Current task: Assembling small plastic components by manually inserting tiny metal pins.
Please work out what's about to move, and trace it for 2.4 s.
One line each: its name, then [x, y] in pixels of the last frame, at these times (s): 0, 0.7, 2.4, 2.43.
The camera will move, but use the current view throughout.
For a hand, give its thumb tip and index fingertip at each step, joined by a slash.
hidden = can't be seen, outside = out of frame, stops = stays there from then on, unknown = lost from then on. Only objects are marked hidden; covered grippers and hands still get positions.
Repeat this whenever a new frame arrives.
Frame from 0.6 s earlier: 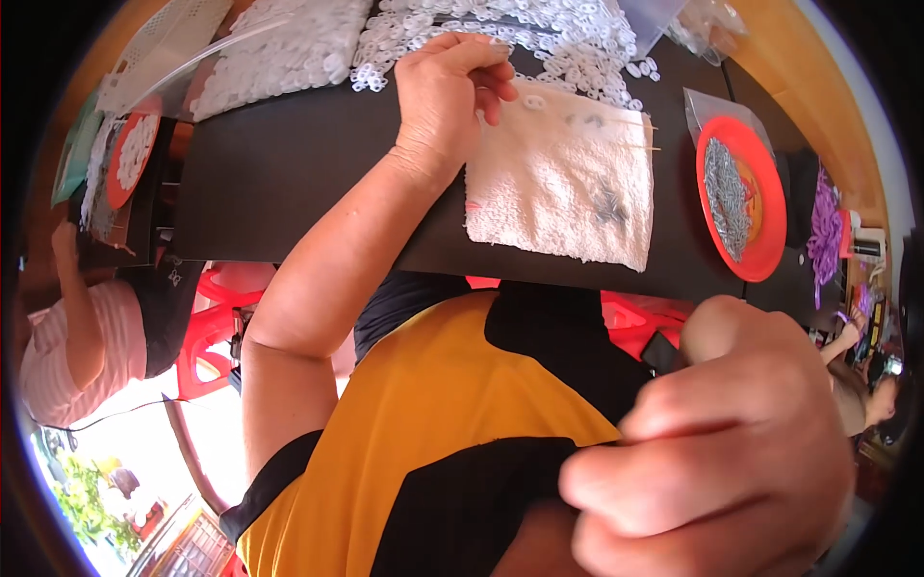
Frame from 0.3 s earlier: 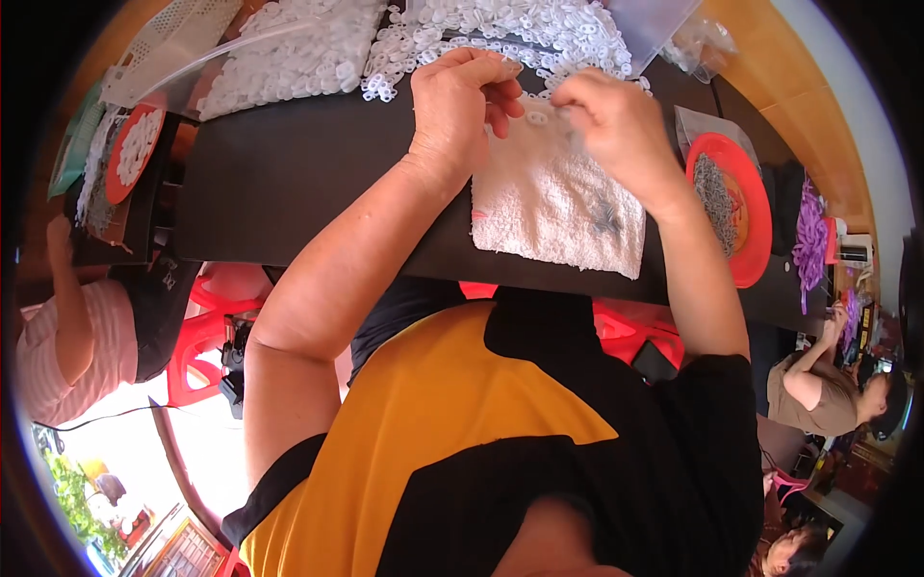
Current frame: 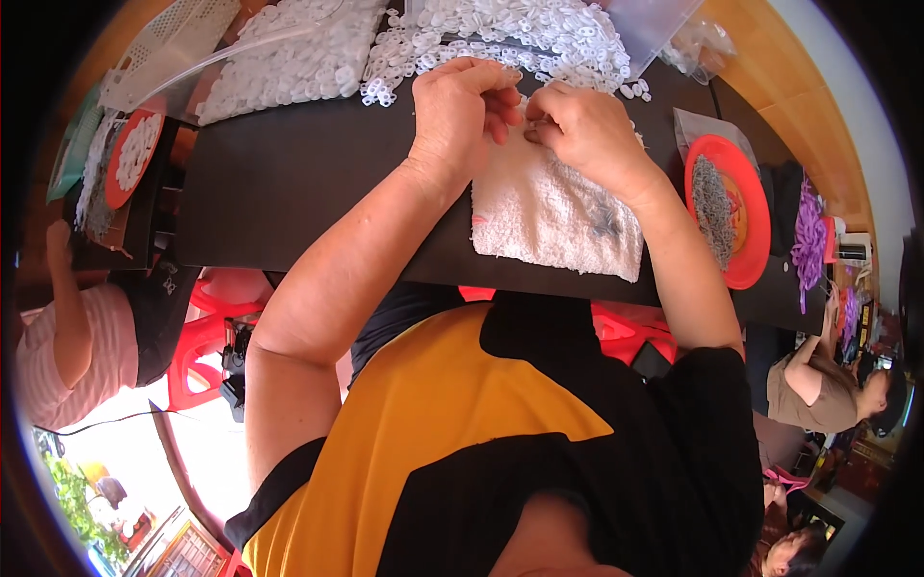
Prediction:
tiny metal pin: [514, 71] [509, 69] [535, 86] [535, 87]
left hand: [507, 72]/[512, 79] [501, 75]/[500, 80] [530, 88]/[527, 92] [530, 89]/[528, 92]
right hand: [539, 125]/[542, 119] [548, 136]/[548, 134] [568, 84]/[555, 80] [566, 84]/[554, 80]

